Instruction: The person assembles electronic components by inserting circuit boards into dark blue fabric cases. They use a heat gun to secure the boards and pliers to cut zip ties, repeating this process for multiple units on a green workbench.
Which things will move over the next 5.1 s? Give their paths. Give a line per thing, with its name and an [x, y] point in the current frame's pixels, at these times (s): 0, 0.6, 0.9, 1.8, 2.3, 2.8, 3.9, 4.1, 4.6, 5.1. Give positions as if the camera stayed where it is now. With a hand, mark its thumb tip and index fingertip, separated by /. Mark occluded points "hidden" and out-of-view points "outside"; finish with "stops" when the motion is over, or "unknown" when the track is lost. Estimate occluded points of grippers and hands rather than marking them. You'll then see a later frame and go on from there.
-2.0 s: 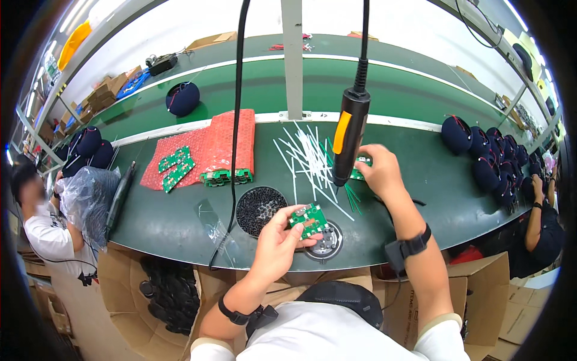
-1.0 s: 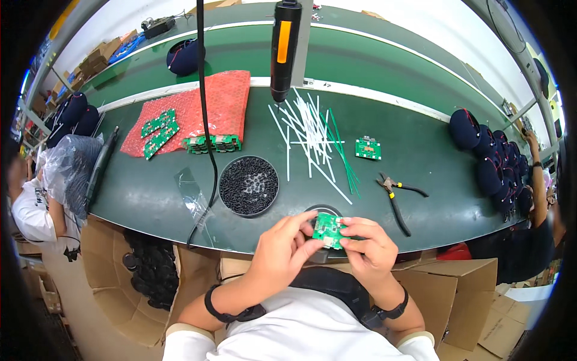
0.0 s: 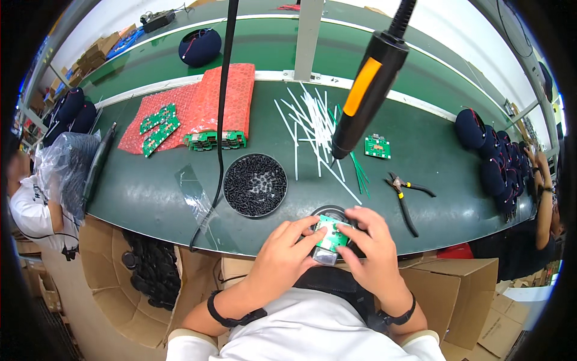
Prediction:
round black plastic cover: [331, 229] [338, 237] [337, 241] [337, 238] [335, 238] [336, 239] [332, 222] [332, 224] [335, 231] [335, 231]
black and orange electric screwdriver: [370, 90] [370, 90] [370, 90] [370, 90] [370, 90] [370, 90] [370, 90] [370, 90] [324, 56] [380, 130]
left hand: [317, 260]/[325, 232] [329, 242]/[333, 221] [329, 245]/[334, 224] [331, 240]/[331, 222] [333, 243]/[331, 222] [332, 242]/[331, 225] [329, 267]/[331, 243] [332, 265]/[332, 244] [263, 185]/[260, 181] [266, 184]/[261, 181]
right hand: [340, 249]/[341, 224] [337, 241]/[340, 225] [335, 245]/[339, 228] [335, 241]/[337, 226] [334, 246]/[337, 229] [331, 245]/[336, 229] [342, 237]/[341, 220] [343, 238]/[342, 218] [319, 81]/[337, 53] [335, 155]/[330, 114]

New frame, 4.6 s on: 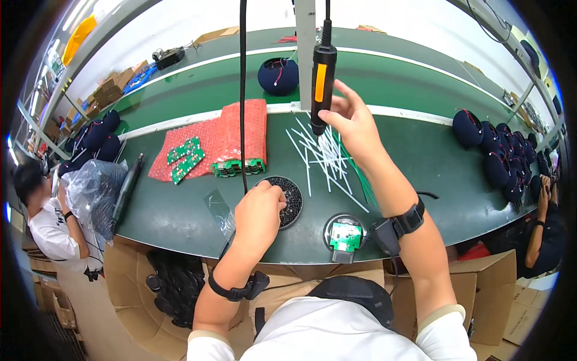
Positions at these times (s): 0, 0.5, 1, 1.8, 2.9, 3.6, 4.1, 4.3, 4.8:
small green circuit board: [345, 236] [345, 236] [345, 236] [347, 240] [348, 237] [345, 237] [348, 238] [352, 237] [400, 213]
round black plastic cover: [345, 235] [345, 235] [345, 235] [345, 237] [344, 236] [342, 237] [346, 238] [350, 238] [398, 214]
black and orange electric screwdriver: [322, 88] [365, 145] [398, 174] [401, 181] [392, 178] [372, 177] [393, 169] [409, 141] [398, 65]
left hand: [281, 205]/[279, 201] [284, 203]/[280, 201] [283, 205]/[280, 201] [332, 236]/[335, 226] [339, 236]/[340, 219] [339, 238]/[340, 216] [337, 237]/[336, 211] [334, 242]/[335, 211] [305, 237]/[307, 223]
right hand: [320, 111]/[332, 84] [333, 169]/[328, 139] [379, 200]/[371, 171] [353, 182]/[362, 167] [348, 181]/[358, 167] [332, 189]/[347, 176] [337, 189]/[346, 166] [354, 179]/[367, 153] [407, 205]/[401, 201]

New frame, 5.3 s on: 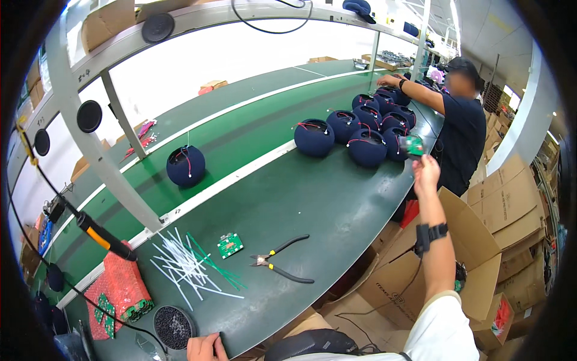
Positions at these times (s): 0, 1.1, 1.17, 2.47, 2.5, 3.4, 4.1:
black and yellow cutting pliers: [273, 261] [273, 261] [273, 261] [273, 261] [273, 261] [285, 258] [264, 309]
dark blue round fabric case: [186, 166] [186, 166] [186, 166] [227, 170] [243, 172] [241, 320] [242, 326]
left hand: [218, 339]/[216, 336] [219, 341]/[218, 337] [219, 339]/[218, 336] [224, 334]/[221, 331] [224, 335]/[221, 332] [249, 327]/[232, 309] [248, 326]/[233, 311]
right hand: [423, 154]/[423, 153] [350, 129]/[347, 120] [299, 146]/[293, 132] [231, 169]/[230, 153] [238, 176]/[234, 160] [285, 273]/[286, 252] [271, 316]/[254, 303]

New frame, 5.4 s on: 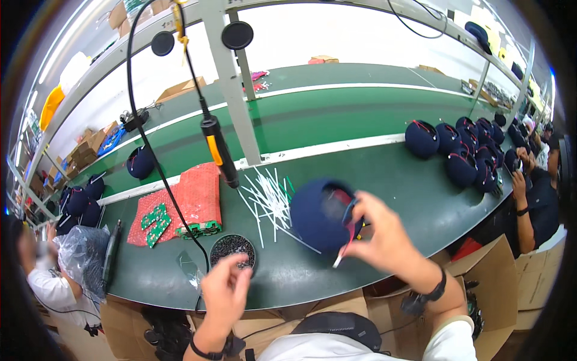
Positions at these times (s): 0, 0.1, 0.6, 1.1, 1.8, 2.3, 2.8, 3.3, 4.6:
black and yellow cutting pliers: [362, 230] [362, 230] [362, 230] [362, 230] [362, 230] [362, 230] [381, 239] [354, 285] [369, 237]
dark blue round fabric case: [325, 215] [336, 162] [331, 114] [387, 109] stops
dark blue round fabric case: [140, 162] [140, 162] [140, 162] [140, 162] [140, 172] [256, 303] [304, 272] [310, 274] [297, 275]
left hand: [250, 270]/[246, 257] [263, 288]/[261, 279] [276, 301]/[275, 298] [154, 175]/[153, 169] [150, 196]/[134, 183] [254, 344]/[247, 331] [319, 302]/[317, 254] [318, 294]/[326, 268] [279, 230]/[285, 218]
right hand: [340, 248]/[354, 217] [346, 193]/[363, 165] [344, 120]/[350, 105] [359, 191]/[370, 173] [354, 193]/[366, 176] [367, 226]/[375, 197] [384, 254]/[394, 241] [352, 296]/[356, 276] [318, 307]/[318, 272]

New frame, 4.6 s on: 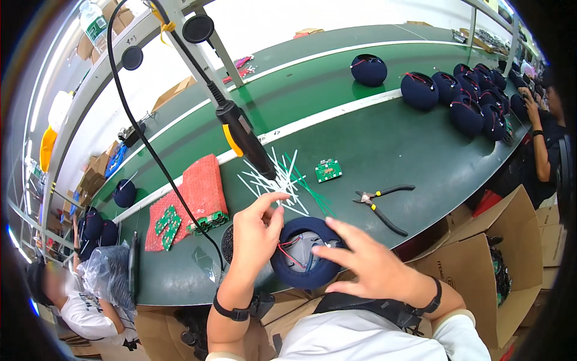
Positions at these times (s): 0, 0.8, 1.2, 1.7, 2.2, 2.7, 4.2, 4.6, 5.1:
black and yellow cutting pliers: [376, 201] [376, 201] [376, 201] [376, 201] [376, 201] [376, 201] [358, 241] stops
dark blue round fabric case: [307, 253] [341, 87] [327, 81] [351, 75] stops
dark blue round fabric case: [124, 193] [124, 193] [124, 193] [124, 193] [133, 191] [181, 287] [306, 245] stops
left hand: [280, 210]/[285, 197] [323, 274]/[323, 269] [316, 279]/[316, 275] [139, 204]/[135, 198] [138, 198]/[132, 191] [195, 313]/[167, 297] [337, 259]/[334, 223] [337, 258]/[332, 225] [335, 230]/[330, 228]
right hand: [332, 284]/[324, 247] [336, 100]/[347, 80] [315, 96]/[317, 81] [316, 144]/[327, 136] [310, 149]/[323, 139] [308, 145]/[318, 146] [361, 253]/[362, 234] [358, 251]/[358, 233] [353, 248]/[356, 235]

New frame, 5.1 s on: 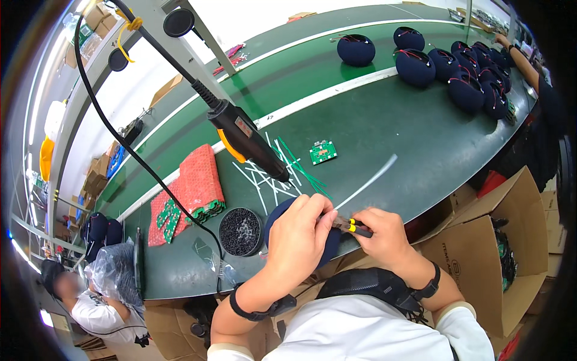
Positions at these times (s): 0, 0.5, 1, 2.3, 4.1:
black and yellow cutting pliers: [352, 226] [371, 175] stops
dark blue round fabric case: [301, 233] [301, 234] [314, 113] [276, 77] [276, 77]
left hand: [330, 213]/[324, 212] [271, 192]/[262, 197] [288, 259]/[281, 258] [183, 233]/[169, 226] [141, 333]/[105, 304]
right hand: [351, 231]/[354, 218] [342, 242]/[338, 201] [328, 138]/[338, 103] [334, 234]/[336, 230] [387, 182]/[356, 170]

